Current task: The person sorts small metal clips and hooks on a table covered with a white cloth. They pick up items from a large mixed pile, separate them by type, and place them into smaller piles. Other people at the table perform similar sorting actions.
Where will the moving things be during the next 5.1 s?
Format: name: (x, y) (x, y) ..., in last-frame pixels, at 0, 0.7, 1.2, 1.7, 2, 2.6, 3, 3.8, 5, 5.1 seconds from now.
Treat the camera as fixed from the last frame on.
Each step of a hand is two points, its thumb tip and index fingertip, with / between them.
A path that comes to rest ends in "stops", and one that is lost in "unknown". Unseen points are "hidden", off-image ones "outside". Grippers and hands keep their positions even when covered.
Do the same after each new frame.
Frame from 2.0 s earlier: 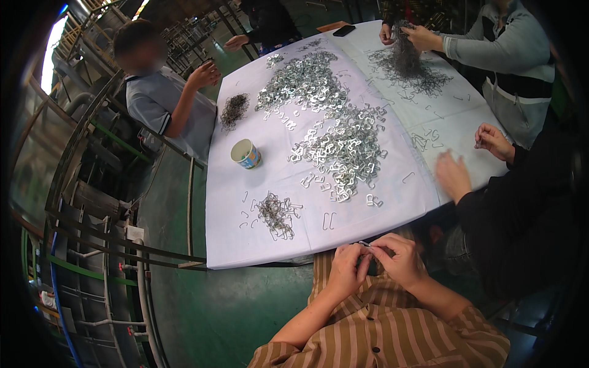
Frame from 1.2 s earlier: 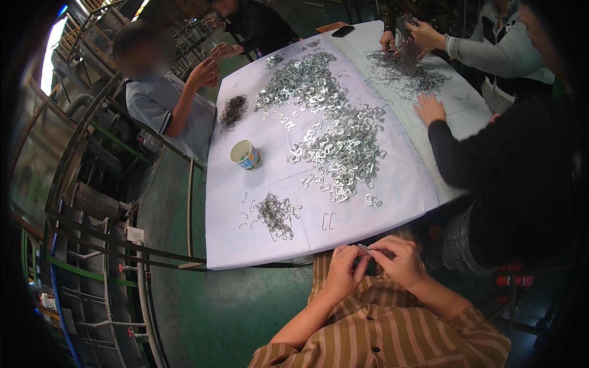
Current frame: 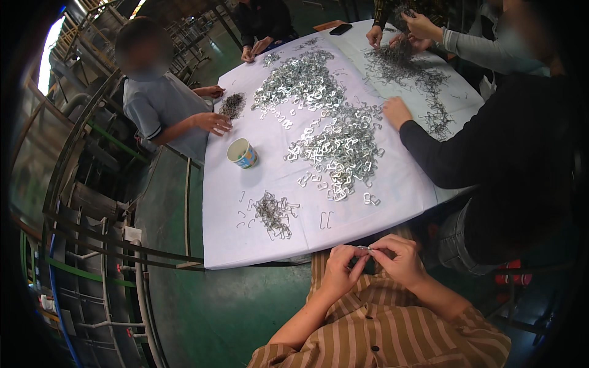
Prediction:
thin wire hook: hidden hidden hidden (345, 240) (359, 249) hidden hidden hidden hidden hidden
left hand: (365, 258)/(364, 254) (289, 208)/(290, 206) (289, 199)/(288, 199) (347, 240)/(345, 238) (361, 252)/(359, 249) (361, 250)/(360, 245) (360, 250)/(359, 245) (354, 247)/(354, 245) stops
right hand: (374, 252)/(375, 248) (375, 252)/(376, 249) (373, 252)/(373, 248) (372, 249)/(372, 246) (371, 252)/(371, 248) (371, 252)/(370, 247) (371, 253)/(370, 247) (382, 203)/(383, 200) (366, 205)/(367, 201) (366, 205)/(367, 201)

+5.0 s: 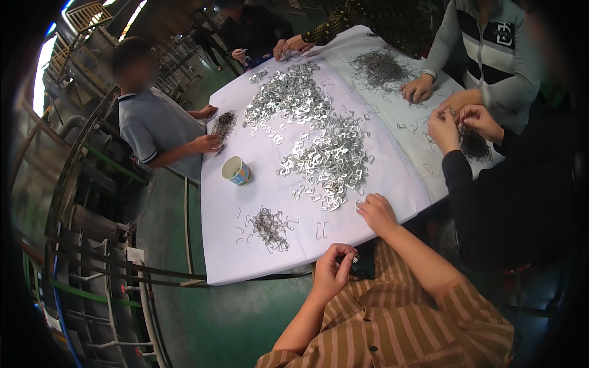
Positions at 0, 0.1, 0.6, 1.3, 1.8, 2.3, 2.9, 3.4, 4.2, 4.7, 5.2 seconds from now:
flat silver clip: (368, 208) (368, 208) (368, 208) (368, 208) (368, 208) (368, 208) (368, 208) (368, 208) (368, 208) (363, 218) (348, 245)
right hand: (360, 212)/(360, 208) (360, 212)/(361, 208) (360, 213)/(360, 208) (360, 212)/(360, 207) (361, 212)/(360, 207) (360, 213)/(360, 207) (360, 269)/(358, 262) (357, 266)/(358, 258) (371, 216)/(374, 208) (369, 216)/(372, 217) (356, 244)/(357, 242)

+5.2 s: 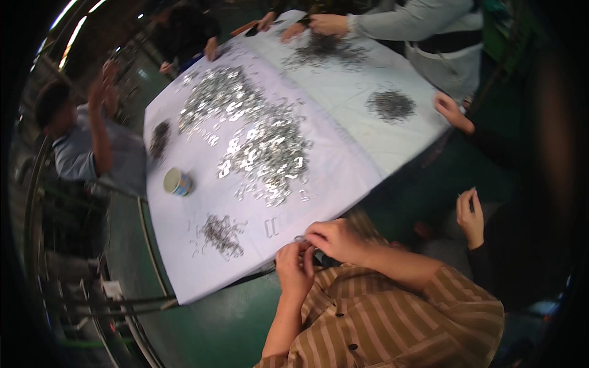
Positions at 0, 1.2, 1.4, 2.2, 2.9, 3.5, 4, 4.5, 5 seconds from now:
chain of linked metal clips and hooks: hidden (311, 241) (311, 243) (311, 242) (311, 247) (309, 252) (319, 251) (322, 260) (316, 240)
flat silver clip: (305, 195) (305, 195) (305, 195) (305, 195) (305, 195) (304, 185) (311, 170) (320, 175) (300, 220)
thin wire hook: hidden hidden hidden (283, 235) (304, 243) hidden hidden hidden hidden
left hand: (310, 249)/(307, 248) (273, 243)/(270, 241) (237, 232)/(236, 229) (281, 236)/(279, 234) (299, 248)/(297, 246) (301, 249)/(300, 247) (307, 245)/(306, 244) (314, 243)/(313, 241) (310, 240)/(307, 239)
right hand: (309, 236)/(310, 234) (318, 242)/(315, 237) (319, 243)/(317, 239) (318, 242)/(317, 237) (317, 240)/(314, 234) (309, 194)/(311, 194) (312, 180)/(315, 178) (323, 173)/(327, 174) (307, 219)/(308, 220)

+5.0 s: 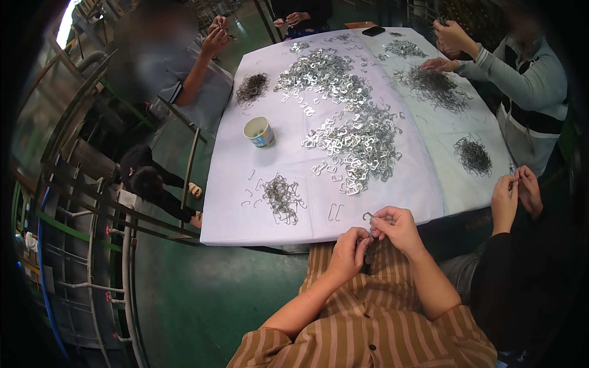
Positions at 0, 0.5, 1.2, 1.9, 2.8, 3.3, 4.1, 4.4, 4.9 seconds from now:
chain of linked metal clips and hooks: (371, 241) (367, 241) (374, 244) (373, 249) (375, 257) (377, 261) (360, 250) stops
flat silver clip: (368, 217) (362, 229) (377, 235) hidden hidden hidden hidden hidden hidden
left hand: (365, 239)/(364, 236) (363, 240)/(361, 236) (310, 322)/(310, 319) (305, 310)/(304, 312) (291, 318)/(290, 324) (268, 298)/(272, 305) (219, 222)/(218, 224) (222, 215)/(219, 215) (342, 246)/(339, 245)
right hand: (374, 219)/(373, 220) (370, 231)/(370, 231) (386, 235)/(387, 235) (407, 251)/(405, 250) (407, 266)/(405, 262) (388, 264)/(386, 262) (368, 256)/(371, 254) (367, 257)/(369, 255) (361, 258)/(364, 254)

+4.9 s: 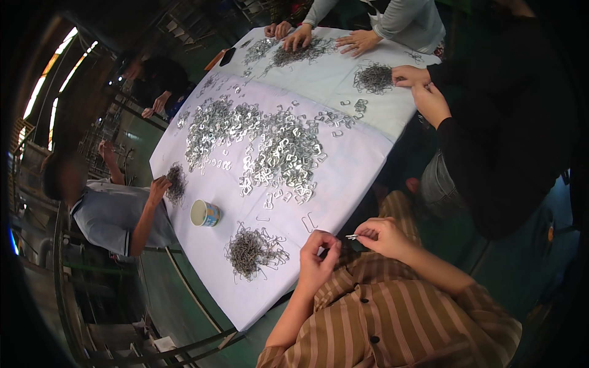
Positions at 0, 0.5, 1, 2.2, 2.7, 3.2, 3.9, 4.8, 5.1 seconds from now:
chain of linked metal clips and hooks: (352, 237) (354, 238) (354, 229) (359, 243) (358, 241) (357, 239) (344, 223) stops
flat silver clip: hidden hidden hidden hidden (314, 189) (329, 194) (342, 218) hidden hidden
left hand: (334, 244)/(332, 245) (348, 235)/(344, 234) (342, 233)/(340, 232) (350, 242)/(349, 242) (351, 242)/(351, 241) (347, 233)/(346, 233) (311, 226)/(310, 220) (248, 223)/(245, 221) (251, 231)/(250, 229)
right hand: (359, 238)/(358, 234) (357, 238)/(356, 233) (361, 222)/(361, 217) (313, 194)/(315, 189) (322, 188)/(323, 188) (336, 192)/(333, 190) (353, 219)/(346, 213) (359, 224)/(352, 215) (356, 226)/(348, 217)

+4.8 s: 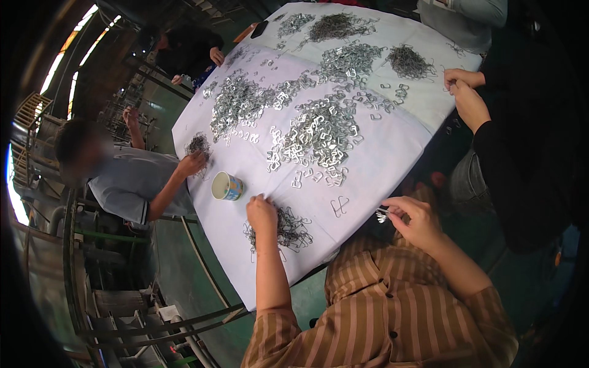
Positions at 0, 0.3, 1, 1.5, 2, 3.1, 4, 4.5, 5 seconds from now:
chain of linked metal clips and hooks: (381, 215) (378, 216) (379, 216) (377, 215) (378, 215) (390, 224) (395, 229) (396, 216) (384, 218)
flat silver clip: hidden hidden hidden hidden hidden hidden hidden (382, 189) (378, 200)
left hand: (272, 199)/(269, 197) (274, 208)/(274, 206) (282, 200)/(281, 203) (283, 202)/(281, 203) (336, 214)/(333, 212) (373, 222)/(372, 219) (374, 218)/(371, 219) (378, 211)/(377, 211) (379, 213)/(377, 211)
right hand: (392, 215)/(386, 204) (388, 216)/(382, 206) (388, 217)/(382, 207) (387, 215)/(381, 205) (387, 217)/(380, 205) (358, 191)/(356, 180) (352, 175)/(358, 173) (386, 187)/(385, 184) (386, 204)/(385, 200)

